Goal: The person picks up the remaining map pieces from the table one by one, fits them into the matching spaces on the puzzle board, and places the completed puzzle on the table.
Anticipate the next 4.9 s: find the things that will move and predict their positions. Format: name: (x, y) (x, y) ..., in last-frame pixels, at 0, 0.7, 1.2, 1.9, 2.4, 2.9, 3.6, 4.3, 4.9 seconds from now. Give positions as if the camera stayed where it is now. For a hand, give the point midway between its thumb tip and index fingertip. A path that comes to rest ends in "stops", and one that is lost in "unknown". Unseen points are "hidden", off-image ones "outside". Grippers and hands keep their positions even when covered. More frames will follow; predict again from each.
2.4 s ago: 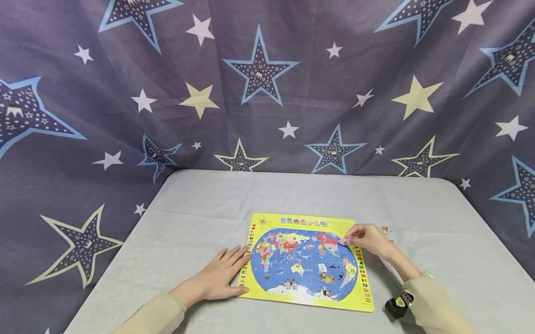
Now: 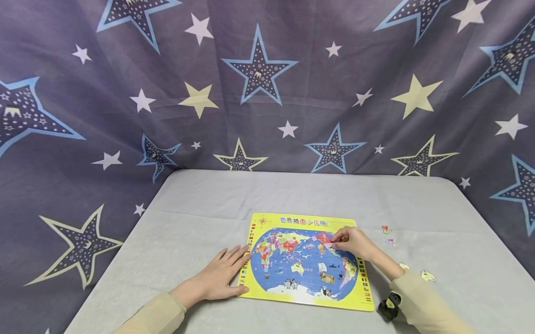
right hand: (326, 242) (325, 246) (324, 246) (324, 245) (325, 245) (327, 244) (338, 243) (359, 240) (375, 242)

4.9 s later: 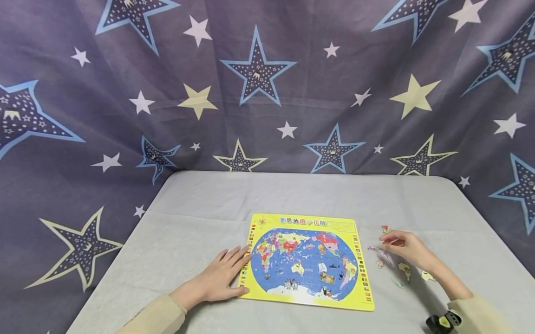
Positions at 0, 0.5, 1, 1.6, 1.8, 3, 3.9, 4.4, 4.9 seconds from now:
small green map piece: (399, 284) (399, 284) (399, 284) (399, 284) (399, 284) (396, 282) (396, 283) (390, 281) (380, 273)
right hand: (375, 242) (384, 245) (389, 255) (389, 267) (389, 272) (389, 284) (390, 285) (385, 283) (373, 275)

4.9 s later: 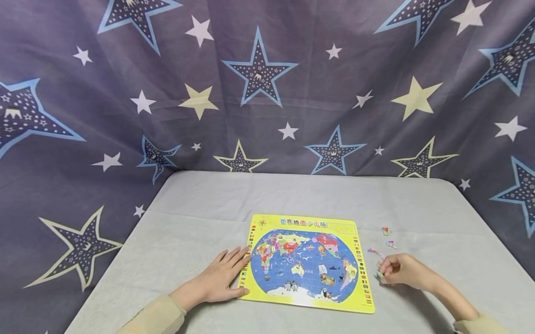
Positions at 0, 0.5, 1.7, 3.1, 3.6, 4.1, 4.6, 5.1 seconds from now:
small green map piece: (380, 276) (366, 268) (343, 254) (334, 253) stops
right hand: (374, 277) (361, 269) (336, 255) (327, 254) stops

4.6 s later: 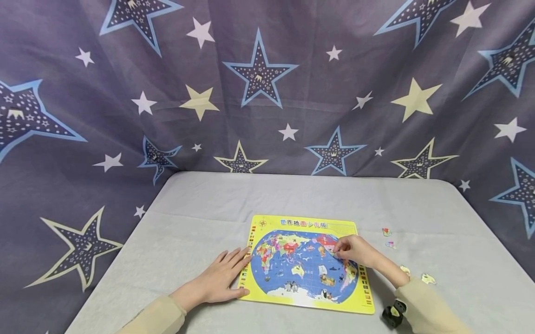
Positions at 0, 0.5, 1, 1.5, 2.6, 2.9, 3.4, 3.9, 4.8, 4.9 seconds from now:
right hand: (329, 254) (329, 254) (330, 253) (333, 254) (338, 253) (344, 251) (352, 249) (361, 249) (374, 252) (374, 252)

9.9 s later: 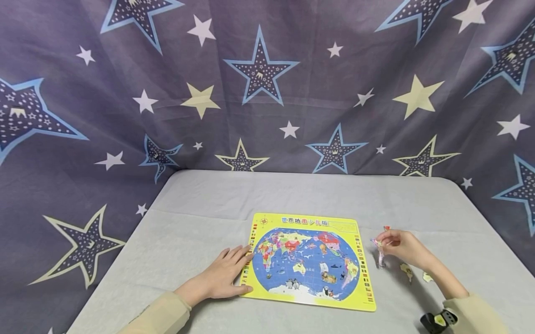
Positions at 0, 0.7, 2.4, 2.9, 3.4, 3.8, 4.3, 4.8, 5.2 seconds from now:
long pink and purple map piece: (380, 250) (372, 251) (352, 267) (350, 272) (349, 274) stops
right hand: (371, 244) (364, 243) (344, 260) (341, 263) (340, 266) (338, 267) stops

